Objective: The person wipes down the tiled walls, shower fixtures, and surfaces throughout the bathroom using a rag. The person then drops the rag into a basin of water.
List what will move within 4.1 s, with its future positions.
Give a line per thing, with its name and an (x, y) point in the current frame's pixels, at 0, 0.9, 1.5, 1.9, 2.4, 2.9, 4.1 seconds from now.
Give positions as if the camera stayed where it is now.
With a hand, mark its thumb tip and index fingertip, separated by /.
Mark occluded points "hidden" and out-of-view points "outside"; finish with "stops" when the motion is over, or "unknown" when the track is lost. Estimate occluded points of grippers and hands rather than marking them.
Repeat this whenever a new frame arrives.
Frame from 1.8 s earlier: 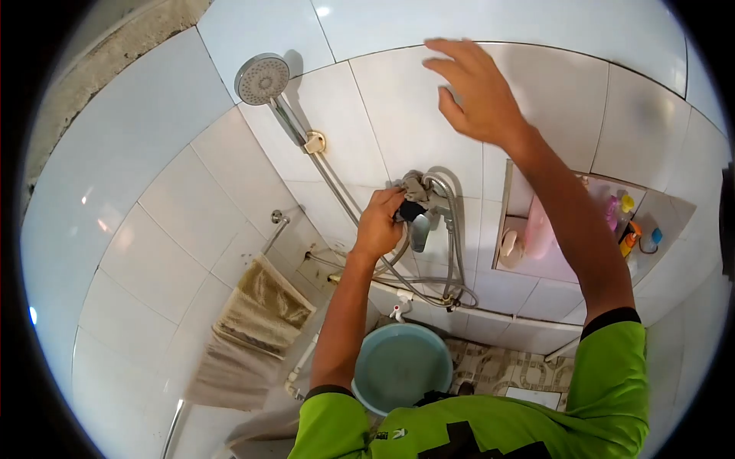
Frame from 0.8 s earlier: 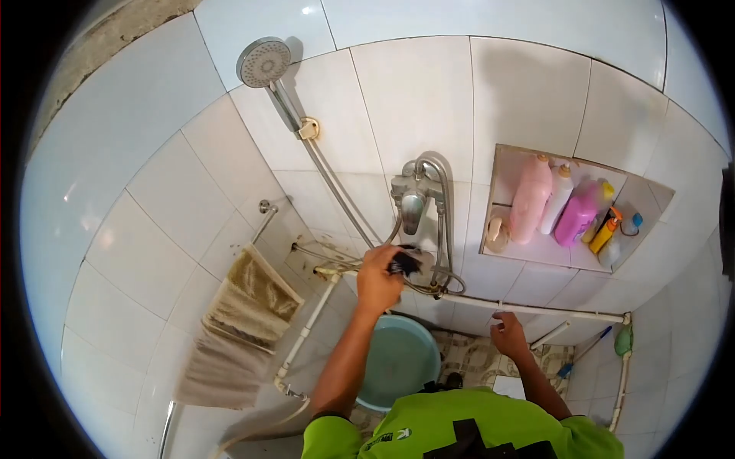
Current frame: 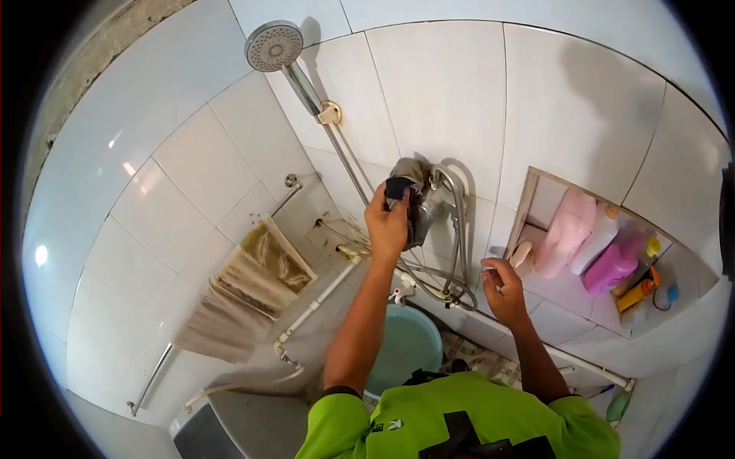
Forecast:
gray cleaning rag: (405, 187) (485, 304) (510, 240) (453, 191) (466, 201) (479, 237) (472, 228)
metal shower hose: (461, 218) (461, 218) (468, 211) (429, 210) (428, 205) stops
left hand: (412, 198)/(411, 183) (458, 291)/(449, 262) (471, 230)/(457, 214) (422, 231)/(415, 223) (419, 226)/(416, 221) stops
right hand: (486, 278)/(485, 263) (495, 292)/(493, 277) (518, 240)/(527, 211) (448, 213)/(448, 184) (459, 221)/(463, 192) (474, 256)/(470, 234) (465, 228)/(466, 194)

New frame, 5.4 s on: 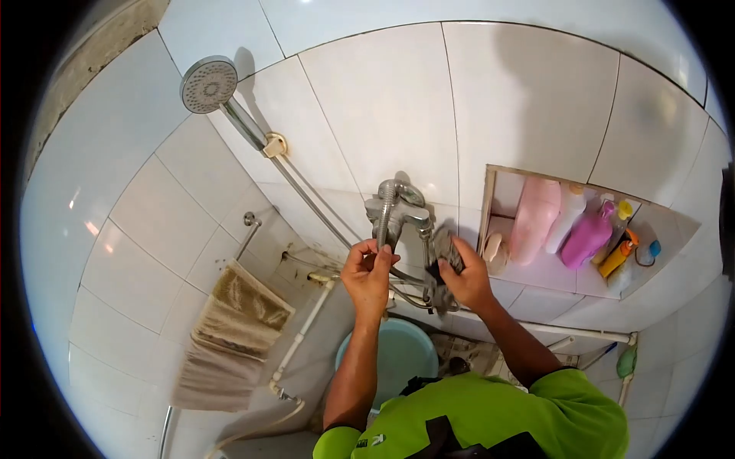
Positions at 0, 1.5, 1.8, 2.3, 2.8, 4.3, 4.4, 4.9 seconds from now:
gray cleaning rag: (443, 259) (367, 200) (338, 202) (376, 259) (371, 248) (417, 298) (394, 322) (268, 170)
metal shower hose: (384, 224) (412, 225) stops
left hand: (386, 247)/(383, 246) (366, 220)/(372, 198) (342, 214)/(342, 193) (377, 267)/(375, 247) (377, 264)/(367, 248) (404, 314)/(402, 298) (383, 313)/(379, 301) (273, 189)/(260, 174)

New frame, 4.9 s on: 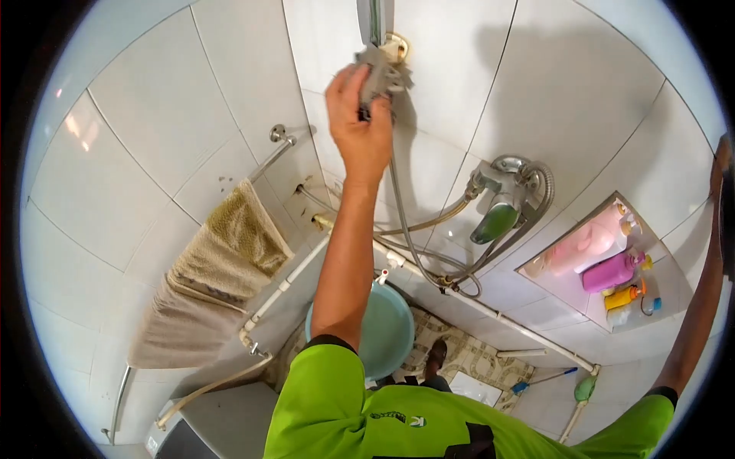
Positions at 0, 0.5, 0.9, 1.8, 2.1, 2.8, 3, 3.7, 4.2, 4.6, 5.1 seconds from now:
gray cleaning rag: (380, 77) (365, 27) (386, 75) (436, 140) (427, 123) (366, 116) (362, 115) (347, 108) (450, 47) (444, 39) (455, 6)
left hand: (375, 105)/(365, 77) (365, 52)/(349, 20) (383, 99)/(375, 68) (436, 148)/(416, 126) (409, 110)/(387, 94) (371, 84)/(369, 74) (364, 74)/(354, 70) (332, 78)/(323, 92) (459, 66)/(434, 35) (445, 65)/(422, 38) (455, 27)/(445, 2)

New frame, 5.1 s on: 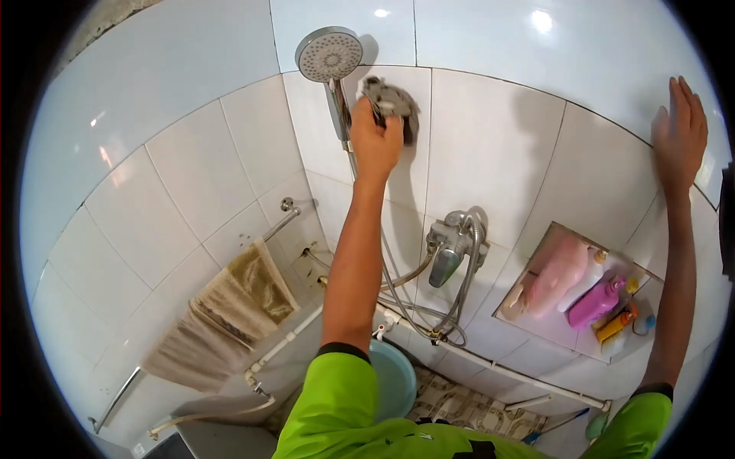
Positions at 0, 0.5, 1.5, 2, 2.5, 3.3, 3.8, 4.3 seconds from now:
gray cleaning rag: (390, 104) (394, 294) (561, 330) (553, 335) (548, 316) (551, 366) (658, 362) (667, 354)
left hand: (392, 121)/(385, 102) (388, 294)/(387, 291) (480, 417)/(479, 402) (455, 412)/(455, 399) (444, 412)/(445, 401) (432, 409)/(431, 400) (448, 406)/(447, 397) (495, 411)/(493, 402)
right hand: (672, 109)/(673, 79) (674, 213)/(676, 189) (541, 335)/(558, 321) (546, 338)/(562, 325) (542, 320)/(556, 308) (559, 362)/(561, 365) (663, 368)/(670, 361) (664, 357)/(674, 355)

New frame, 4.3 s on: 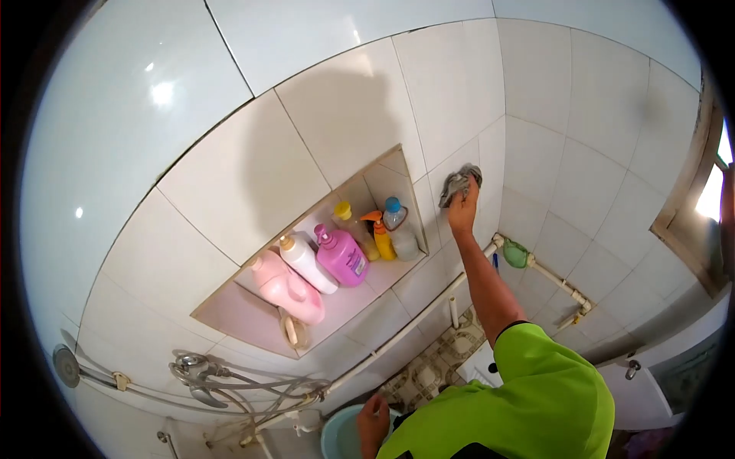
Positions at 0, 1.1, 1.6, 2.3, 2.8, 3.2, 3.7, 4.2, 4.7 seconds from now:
gray cleaning rag: (459, 182) (480, 289) (481, 313) (479, 360) (510, 167) outside outside outside (591, 36)
left hand: (384, 402)/(377, 398) (395, 396)/(390, 389) (425, 396)/(425, 384) (470, 359)/(475, 343) (506, 168)/(493, 150) outside (587, 17)/(585, 1) outside (608, 61)/(608, 38)
right hand: (459, 189)/(469, 171) (482, 274)/(485, 272) (520, 449)/(521, 450) (583, 268)/(588, 240) unknown

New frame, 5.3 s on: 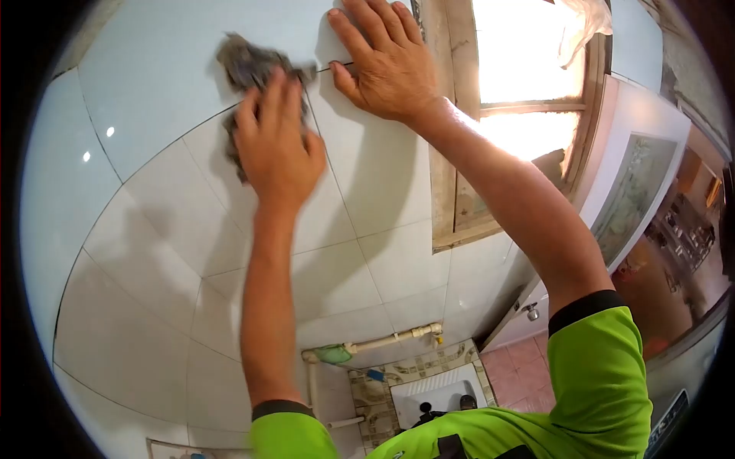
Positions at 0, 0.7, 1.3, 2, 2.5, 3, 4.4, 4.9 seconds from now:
gray cleaning rag: (258, 83) (357, 146) (250, 276) (299, 201) (307, 207) stops
left hand: (300, 135)/(296, 87) (391, 183)/(388, 155) (252, 275)/(235, 268) (302, 193)/(285, 173) stops
right hand: (341, 62)/(340, 17) (342, 63)/(344, 10) (342, 64)/(346, 11) (417, 285)/(416, 277) (517, 284)/(519, 275) (522, 253)/(527, 257) (509, 321)/(513, 320) (447, 256)/(452, 261)

